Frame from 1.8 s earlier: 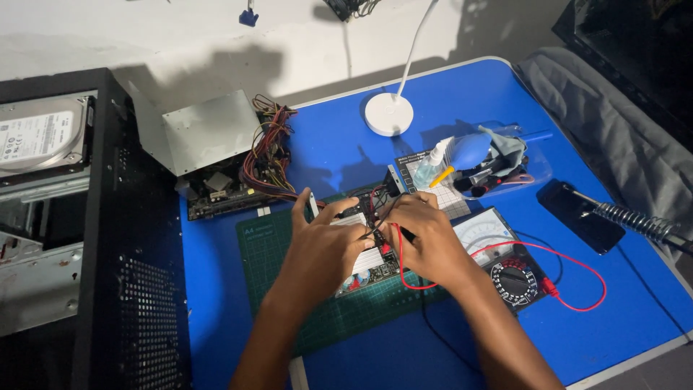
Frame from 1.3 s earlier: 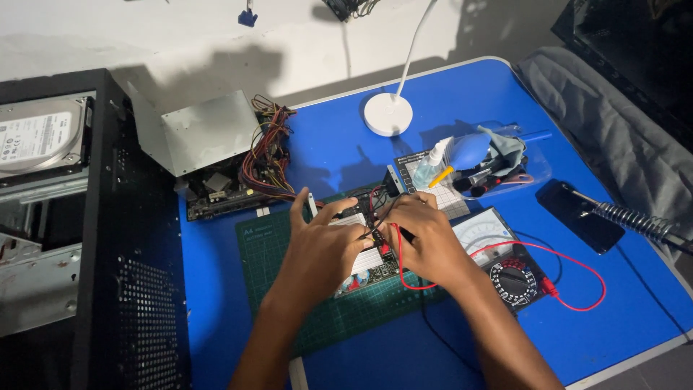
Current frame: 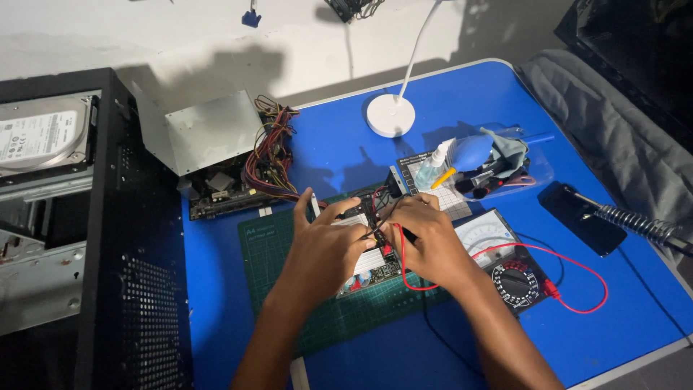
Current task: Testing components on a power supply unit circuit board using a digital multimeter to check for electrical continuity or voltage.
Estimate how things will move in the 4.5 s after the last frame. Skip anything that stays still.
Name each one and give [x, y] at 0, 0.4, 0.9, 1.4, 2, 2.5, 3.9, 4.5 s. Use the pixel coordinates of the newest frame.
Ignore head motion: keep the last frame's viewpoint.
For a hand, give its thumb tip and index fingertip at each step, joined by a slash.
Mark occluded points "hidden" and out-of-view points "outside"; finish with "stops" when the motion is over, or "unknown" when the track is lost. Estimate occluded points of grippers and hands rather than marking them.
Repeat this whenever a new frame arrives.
red multimeter probe with lead: [396, 225] [396, 225] [396, 227] [396, 228] [397, 227] [395, 233] [376, 236] [377, 236]
black multimeter probe with lead: [370, 233] [370, 233] [370, 233] [370, 233] [369, 232] [349, 211] [361, 227] [364, 231]
left hand: [374, 242]/[370, 241] [373, 242]/[368, 240] [374, 241]/[369, 241] [374, 241]/[368, 240] [372, 239]/[368, 238] [356, 227]/[354, 210] [350, 235]/[360, 225] [361, 237]/[364, 231]
right hand: [383, 221]/[386, 243] [383, 221]/[385, 242] [382, 221]/[383, 238] [382, 221]/[385, 239] [381, 221]/[386, 236] [386, 217]/[396, 232] [374, 229]/[376, 239] [374, 230]/[376, 240]

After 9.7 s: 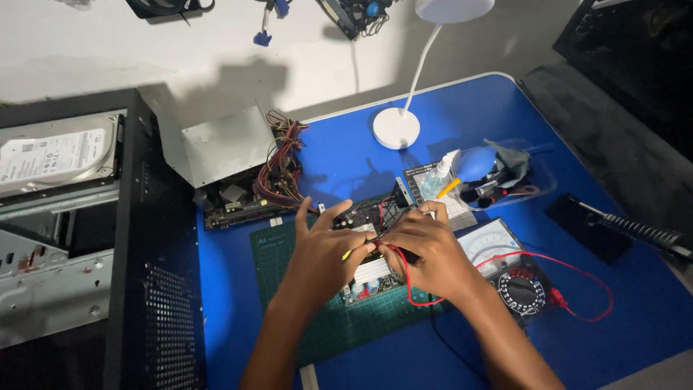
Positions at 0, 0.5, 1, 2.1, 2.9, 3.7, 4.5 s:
red multimeter probe with lead: [390, 247] [390, 243] [389, 240] [385, 233] [387, 232] stops
right hand: [381, 244]/[380, 249] [382, 242]/[387, 250] [379, 239]/[384, 247] [382, 239]/[387, 250] [380, 236]/[377, 236] [386, 236]/[379, 241] [385, 233]/[378, 232]

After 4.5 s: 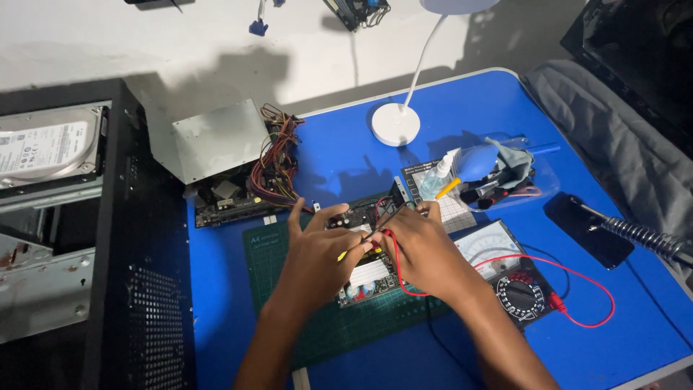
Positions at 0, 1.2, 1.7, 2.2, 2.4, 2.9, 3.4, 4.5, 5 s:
right hand: [382, 235]/[375, 233] [383, 236]/[378, 237] [382, 236]/[378, 236] [385, 236]/[378, 244] stops

